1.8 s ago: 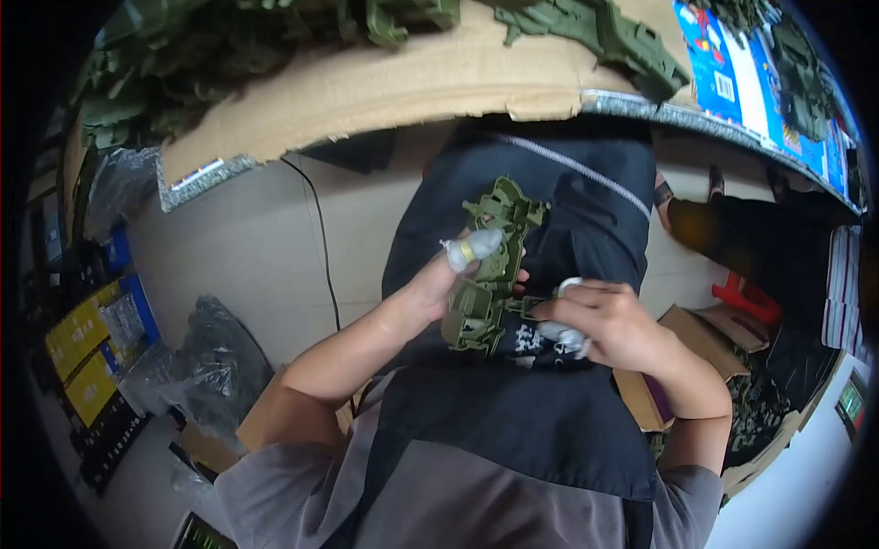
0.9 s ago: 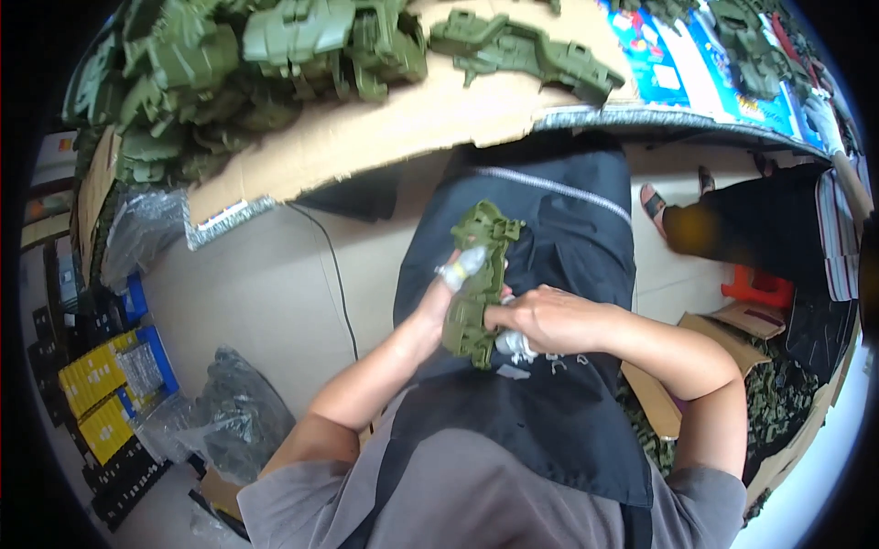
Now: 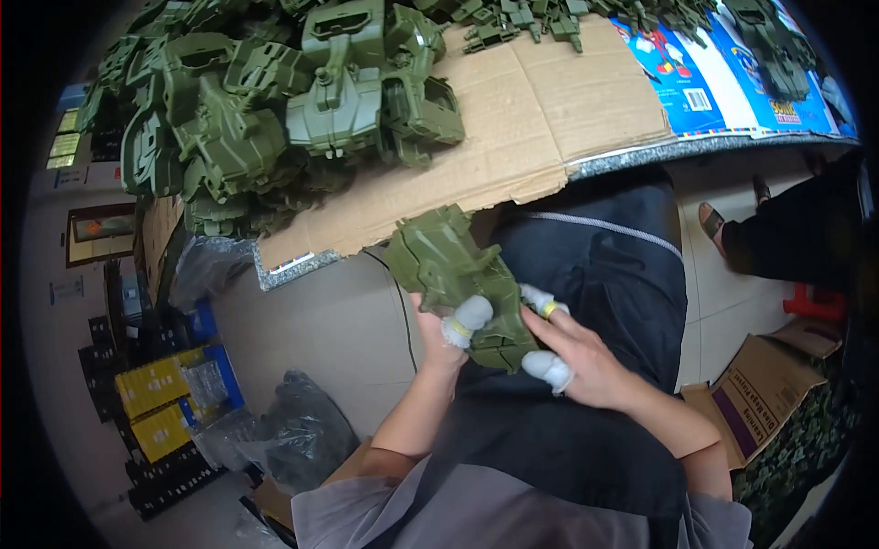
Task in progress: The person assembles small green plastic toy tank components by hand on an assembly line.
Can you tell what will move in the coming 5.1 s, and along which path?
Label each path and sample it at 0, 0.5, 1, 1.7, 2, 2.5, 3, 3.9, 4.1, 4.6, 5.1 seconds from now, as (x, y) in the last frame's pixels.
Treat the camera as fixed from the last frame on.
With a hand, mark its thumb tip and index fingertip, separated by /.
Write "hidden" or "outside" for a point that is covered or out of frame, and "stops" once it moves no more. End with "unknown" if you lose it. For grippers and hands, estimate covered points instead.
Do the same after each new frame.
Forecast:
green plastic toy body half: (442, 294) (537, 328) (520, 347) (514, 345) (511, 350) (524, 343) (543, 300) (776, 124) (777, 60) (769, 47) (769, 47)
green plastic toy body half: (470, 277) (543, 305) (530, 327) (526, 324) (507, 326) (521, 316) (565, 282) (790, 120) (794, 59) (784, 43) (784, 43)
green plastic toy body half: hidden hidden hidden hidden hidden hidden hidden hidden hidden (102, 85) (307, 76)
green plastic toy body half: hidden hidden hidden hidden hidden hidden hidden hidden hidden (110, 70) (397, 46)
left hand: (466, 297)/(428, 261) (526, 337)/(511, 259) (518, 347)/(555, 299) (532, 354)/(550, 294) (479, 368)/(464, 300) (492, 350)/(498, 291) (551, 322)/(501, 230) (542, 262)/(460, 126) (322, 130)/(213, 56) (114, 83)/(86, 95) (267, 212)/(292, 163)
right hand: (529, 363)/(518, 306) (567, 334)/(559, 270) (588, 344)/(562, 305) (571, 340)/(556, 304) (571, 325)/(559, 281) (534, 327)/(489, 277) (579, 297)/(602, 196) (802, 192)/(820, 161) (795, 131)/(816, 112) (754, 162)/(782, 128) (636, 207)/(675, 41)

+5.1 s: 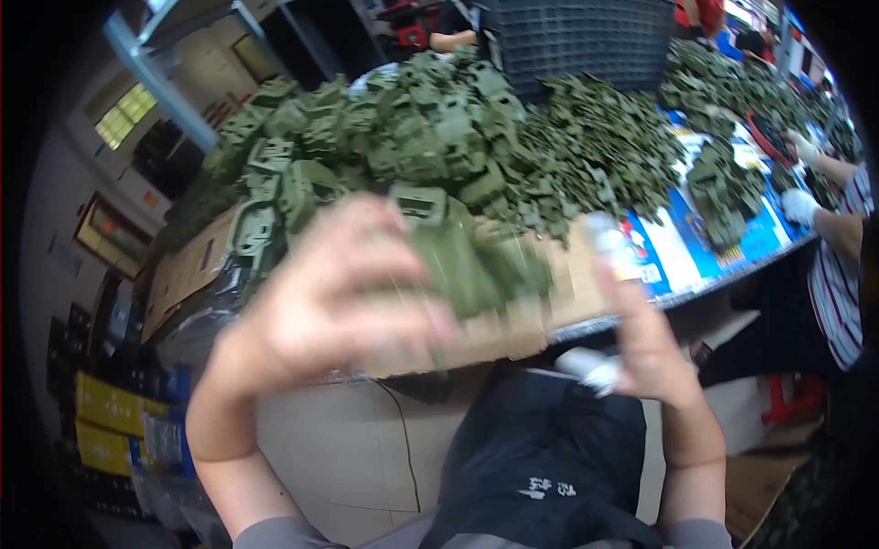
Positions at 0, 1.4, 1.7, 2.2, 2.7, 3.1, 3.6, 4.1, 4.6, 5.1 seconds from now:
green plastic toy body half: (446, 281) (486, 418) (502, 431) (511, 448) (502, 429) (510, 450) (518, 453) (518, 454) (522, 455) (507, 445)
green plastic toy body half: (464, 258) (549, 286) stops
small green plastic bracket: hidden (619, 208) (544, 402) (550, 419) hidden hidden hidden hidden hidden hidden
small green plastic bracket: hidden hidden hidden hidden hidden (652, 247) (532, 480) (527, 476) (525, 480) hidden
left hand: (401, 329)/(448, 318) (447, 431)/(487, 377) (504, 439)/(517, 398) (521, 463)/(533, 423) (503, 426)/(510, 399) (503, 432)/(521, 430) (519, 431)/(526, 424) (521, 430)/(527, 423) (524, 430)/(530, 426) (500, 425)/(506, 412)
right hand: (580, 354)/(596, 265) (618, 232)/(623, 214) (571, 427)/(549, 407) (570, 437)/(555, 427) (641, 292)/(636, 275) (678, 266)/(674, 251) (565, 492)/(541, 479) (556, 485)/(541, 477) (550, 487)/(528, 478) (556, 437)/(536, 425)

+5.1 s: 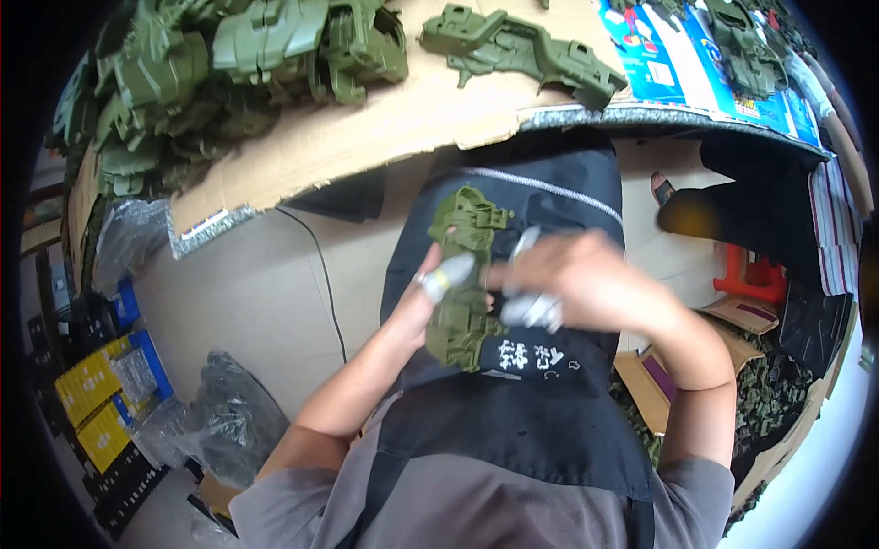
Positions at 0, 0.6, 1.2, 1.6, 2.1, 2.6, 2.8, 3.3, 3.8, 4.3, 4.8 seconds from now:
green plastic toy body half: (464, 280) (403, 236) (392, 258) (458, 291) (457, 314) (455, 308) (462, 307) (473, 310) (497, 262) (500, 293) (593, 218)
green plastic toy body half: (522, 52) (432, 209) (417, 234) (487, 271) (474, 289) (473, 284) (467, 281) (475, 284) (518, 246) (530, 290) (596, 190)
left hand: (453, 253)/(459, 232) (439, 251)/(379, 203) (438, 267)/(411, 213) (478, 307)/(487, 223) (460, 309)/(494, 265) (463, 311)/(491, 262) (439, 309)/(446, 228) (431, 328)/(426, 264) (477, 318)/(414, 191) (504, 325)/(518, 240) (530, 261)/(505, 87)
right hand: (538, 277)/(512, 259) (480, 302)/(504, 218) (490, 309)/(482, 232) (530, 305)/(510, 240) (534, 312)/(504, 266) (518, 309)/(499, 265) (519, 310)/(506, 262) (454, 315)/(418, 252) (522, 267)/(516, 176) (567, 297)/(547, 225) (677, 260)/(704, 196)

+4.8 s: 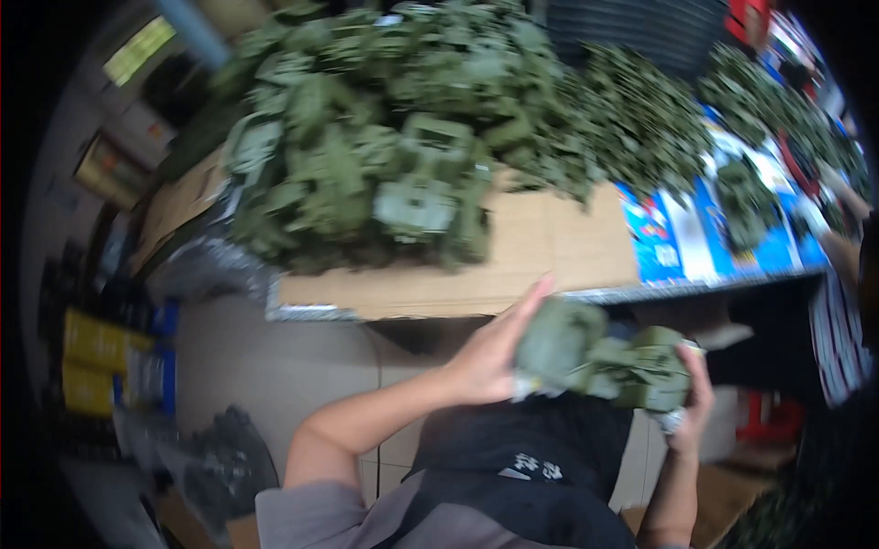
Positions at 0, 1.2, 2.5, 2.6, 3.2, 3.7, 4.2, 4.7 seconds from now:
green plastic toy body half: (604, 373) (731, 204) (731, 204) (731, 204) (731, 204) (731, 204) (731, 204) hidden
green plastic toy body half: (607, 351) (745, 195) (745, 195) (745, 195) (745, 195) (745, 195) (745, 195) hidden
green plastic toy body half: hidden (506, 300) (487, 411) (489, 414) (496, 424) (491, 431) (494, 431) (504, 405)
green plastic toy body half: hidden (530, 263) (560, 248) stops
left hand: (544, 391)/(542, 284) (478, 296)/(477, 174) (494, 388)/(511, 384) (495, 390)/(512, 387) (503, 405)/(521, 397) (509, 423)/(525, 408) (510, 426)/(523, 409) (502, 388)/(512, 369)
right hand: (655, 396)/(680, 346) (589, 325)/(591, 246) (646, 200)/(636, 169) (636, 180)/(630, 156) (561, 426)/(555, 406) (557, 428)/(539, 412) (550, 424)/(533, 412) (593, 199)/(606, 195)

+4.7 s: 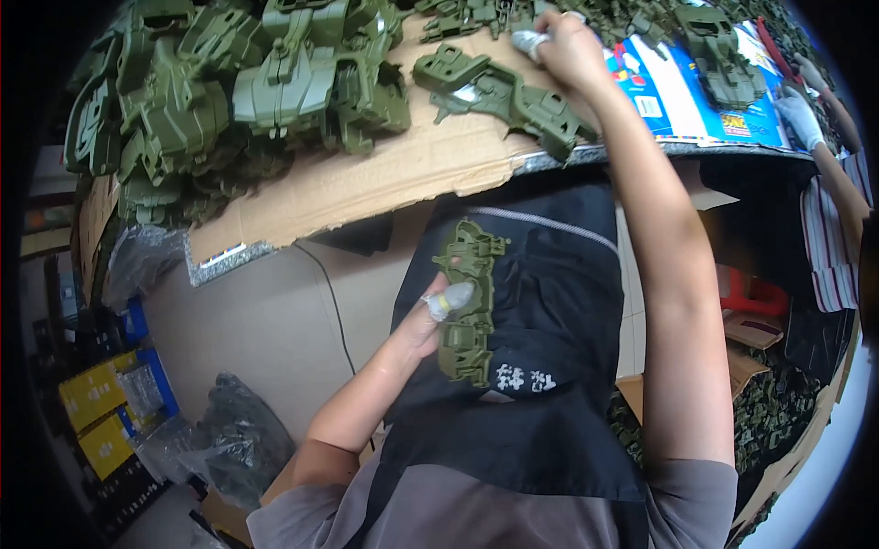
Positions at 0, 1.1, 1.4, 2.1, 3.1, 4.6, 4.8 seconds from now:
green plastic toy body half: (467, 302) (473, 320) (460, 313) (392, 276) (454, 343) (453, 337) (458, 321)
green plastic toy body half: (503, 97) (503, 97) (503, 97) (417, 251) (470, 323) (450, 313) (454, 297)
small green plastic bracket: (525, 25) (488, 353) hidden hidden hidden hidden hidden
left hand: (459, 284)/(468, 255) (472, 287)/(479, 280) (456, 289)/(464, 270) (439, 286)/(380, 244) (449, 345)/(483, 293) (431, 350)/(437, 284) (446, 341)/(437, 259)
right hand: (536, 35)/(554, 30) (517, 361)/(501, 359) (526, 316)/(495, 304) (473, 336)/(476, 274) (523, 343)/(496, 298) (475, 330)/(423, 275) (499, 311)/(453, 252)

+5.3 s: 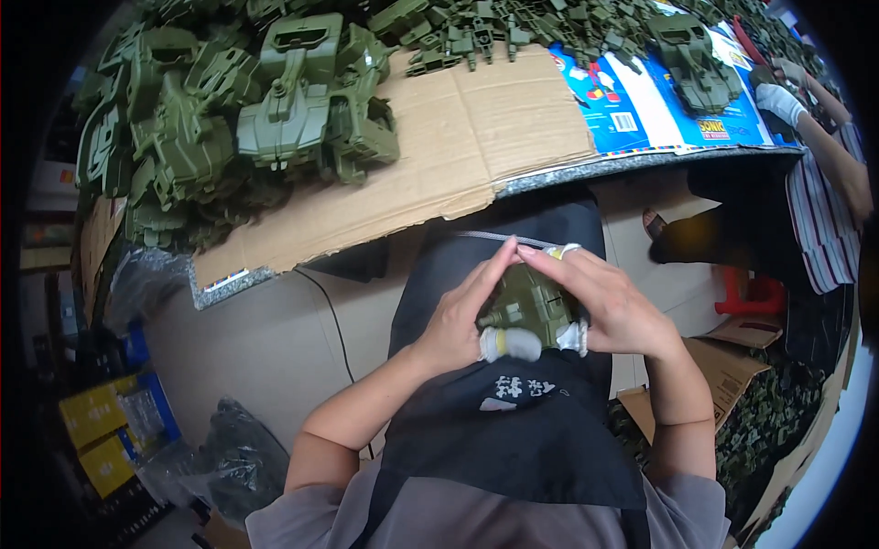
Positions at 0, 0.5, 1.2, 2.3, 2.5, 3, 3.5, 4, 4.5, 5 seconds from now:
green plastic toy body half: (516, 305) (579, 293) (695, 57) (702, 66) stops
green plastic toy body half: (543, 298) (583, 259) (716, 56) (718, 64) stops
green plastic toy body half: hidden hidden hidden (456, 128) (445, 208) (364, 268) (443, 317) (461, 344) (466, 350) (451, 308)
green plastic toy body half: hidden hidden hidden (502, 138) (486, 204) (545, 111) (530, 118) stops
small green plastic bracket: hidden hidden hidden hidden hidden hidden (622, 27) (507, 313) (503, 313) hidden
left hand: (525, 330)/(516, 246) (481, 340)/(467, 214) unknown
right hand: (559, 323)/(523, 257) (622, 314)/(648, 230) (700, 124)/(724, 92) (496, 212)/(518, 138) (497, 295)/(538, 178) (576, 208)/(591, 95) (627, 45)/(623, 25) (540, 331)/(514, 313) (528, 332)/(509, 322) (654, 112)/(655, 95)

